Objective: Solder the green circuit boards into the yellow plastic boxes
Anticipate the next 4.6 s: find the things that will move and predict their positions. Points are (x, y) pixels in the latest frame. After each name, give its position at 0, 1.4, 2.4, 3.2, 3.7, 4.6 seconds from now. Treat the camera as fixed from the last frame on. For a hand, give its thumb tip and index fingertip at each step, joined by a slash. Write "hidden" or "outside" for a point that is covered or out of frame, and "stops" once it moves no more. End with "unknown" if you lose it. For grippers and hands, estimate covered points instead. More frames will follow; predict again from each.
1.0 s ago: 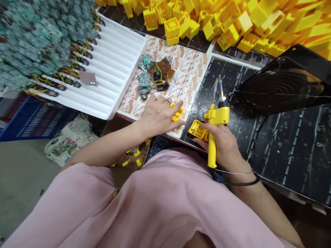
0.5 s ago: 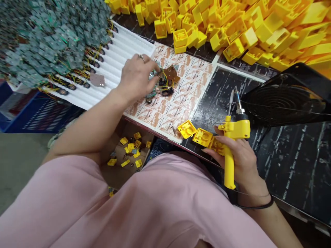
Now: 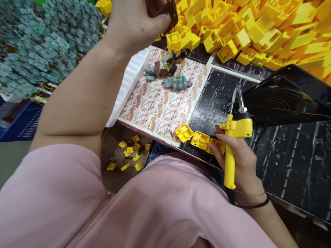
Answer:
yellow soldering gun: (233, 134) (223, 138) (244, 175) (240, 174) (244, 171) (249, 170)
right hand: (210, 145)/(215, 136) (201, 145)/(204, 142) (226, 167)/(238, 155) (229, 169)/(234, 177) (226, 162)/(264, 153) (235, 161)/(249, 153)

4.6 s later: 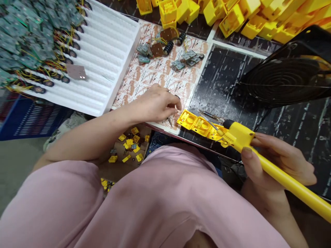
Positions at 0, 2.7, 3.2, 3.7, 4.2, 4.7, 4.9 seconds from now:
yellow soldering gun: (253, 153) (231, 160) (254, 149) (264, 143) (227, 123) (245, 126) (252, 132)
green and brown wired circuit board: hidden hidden hidden hidden (178, 44) (170, 115) (174, 118)
left hand: (174, 110)/(177, 112) (180, 113)/(178, 114) (180, 114)/(178, 116) (181, 73)/(179, 65) outside/(174, 37) (177, 110)/(178, 100) (169, 122)/(172, 115)
right hand: (238, 145)/(253, 135) (215, 154)/(223, 157) (234, 150)/(265, 133) (239, 145)/(257, 126) (203, 139)/(211, 125) (207, 134)/(223, 122) (215, 135)/(229, 128)

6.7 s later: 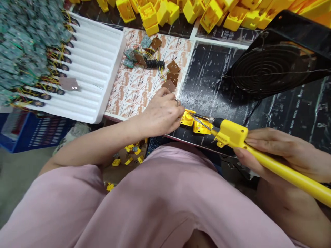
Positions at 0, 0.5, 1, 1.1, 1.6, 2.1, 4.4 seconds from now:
yellow soldering gun: (251, 150) (247, 146) (242, 151) (241, 152) (235, 154) (258, 143) (212, 96)
yellow plastic box: (188, 118) (186, 117) (187, 118) (187, 118) (188, 118) (187, 119) (179, 129)
yellow plastic box: (203, 126) (203, 126) (203, 126) (203, 126) (203, 126) (203, 126) (195, 106)
right hand: (233, 149)/(239, 146) (226, 141)/(245, 125) unknown

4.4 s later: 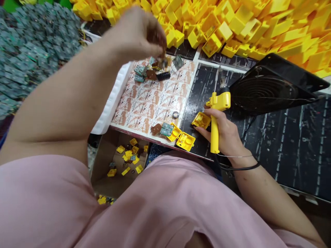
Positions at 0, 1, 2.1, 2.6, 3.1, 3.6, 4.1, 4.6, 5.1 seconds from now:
yellow soldering gun: (217, 112) (223, 123) (216, 121) (221, 125) (217, 127) (200, 115) (209, 101) hidden hidden
yellow plastic box: (201, 121) (204, 126) (197, 125) stops
green and brown wired circuit board: hidden (185, 102) (177, 118) (172, 125) (172, 121) (173, 120) hidden hidden hidden
right hand: (198, 128)/(204, 112) (203, 137)/(208, 122) (200, 134)/(201, 120) (201, 137)/(205, 123) (202, 133)/(199, 125) (189, 121)/(187, 112) (191, 109)/(192, 99) unknown

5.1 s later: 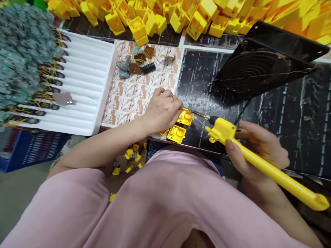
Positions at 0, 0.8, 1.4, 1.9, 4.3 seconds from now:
yellow soldering gun: hidden (242, 148) (247, 144) (247, 145) hidden
left hand: (181, 108)/(177, 110) (181, 108)/(175, 110) (178, 111)/(178, 113) (176, 113)/(176, 116) (177, 87)/(172, 90)

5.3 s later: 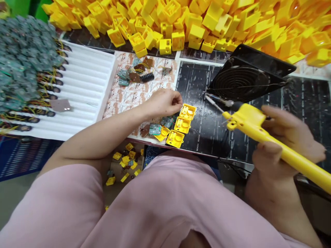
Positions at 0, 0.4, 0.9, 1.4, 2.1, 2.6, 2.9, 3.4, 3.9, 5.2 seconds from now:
yellow soldering gun: (264, 136) (234, 141) (221, 142) (235, 141) (236, 140) (237, 140) (237, 140) (240, 141) (240, 142) (236, 145)
left hand: (178, 106)/(179, 107) (179, 106)/(178, 106) (180, 106)/(177, 107) (181, 104)/(177, 106) (179, 106)/(179, 106) (180, 108)/(178, 109) (180, 110)/(180, 111) (181, 109)/(178, 111) (181, 108)/(181, 109) (185, 107)/(182, 108)
right hand: (254, 139)/(268, 103) (217, 134)/(228, 124) (207, 135)/(217, 139) (217, 134)/(228, 129) (217, 134)/(229, 134) (219, 134)/(236, 119) (219, 133)/(229, 120) (220, 135)/(238, 119) (220, 136)/(240, 119) (219, 137)/(231, 127)

